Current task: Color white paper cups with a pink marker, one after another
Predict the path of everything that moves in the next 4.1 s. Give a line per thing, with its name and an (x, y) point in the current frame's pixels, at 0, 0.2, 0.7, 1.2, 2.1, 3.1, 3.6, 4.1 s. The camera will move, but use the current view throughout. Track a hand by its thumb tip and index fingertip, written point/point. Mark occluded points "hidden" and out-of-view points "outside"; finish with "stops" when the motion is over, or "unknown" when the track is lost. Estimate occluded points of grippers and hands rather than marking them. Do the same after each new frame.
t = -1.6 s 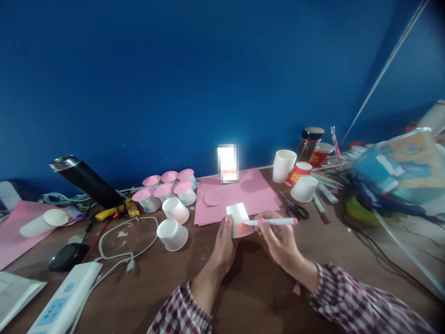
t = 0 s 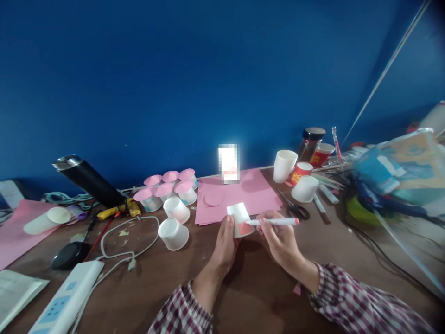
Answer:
right hand: (260, 218)/(258, 225) (259, 219)/(256, 227) (258, 220)/(257, 226) (258, 219)/(256, 227) (258, 219)/(257, 229) (259, 217)/(259, 227) (261, 214)/(261, 224) (263, 213)/(260, 216)

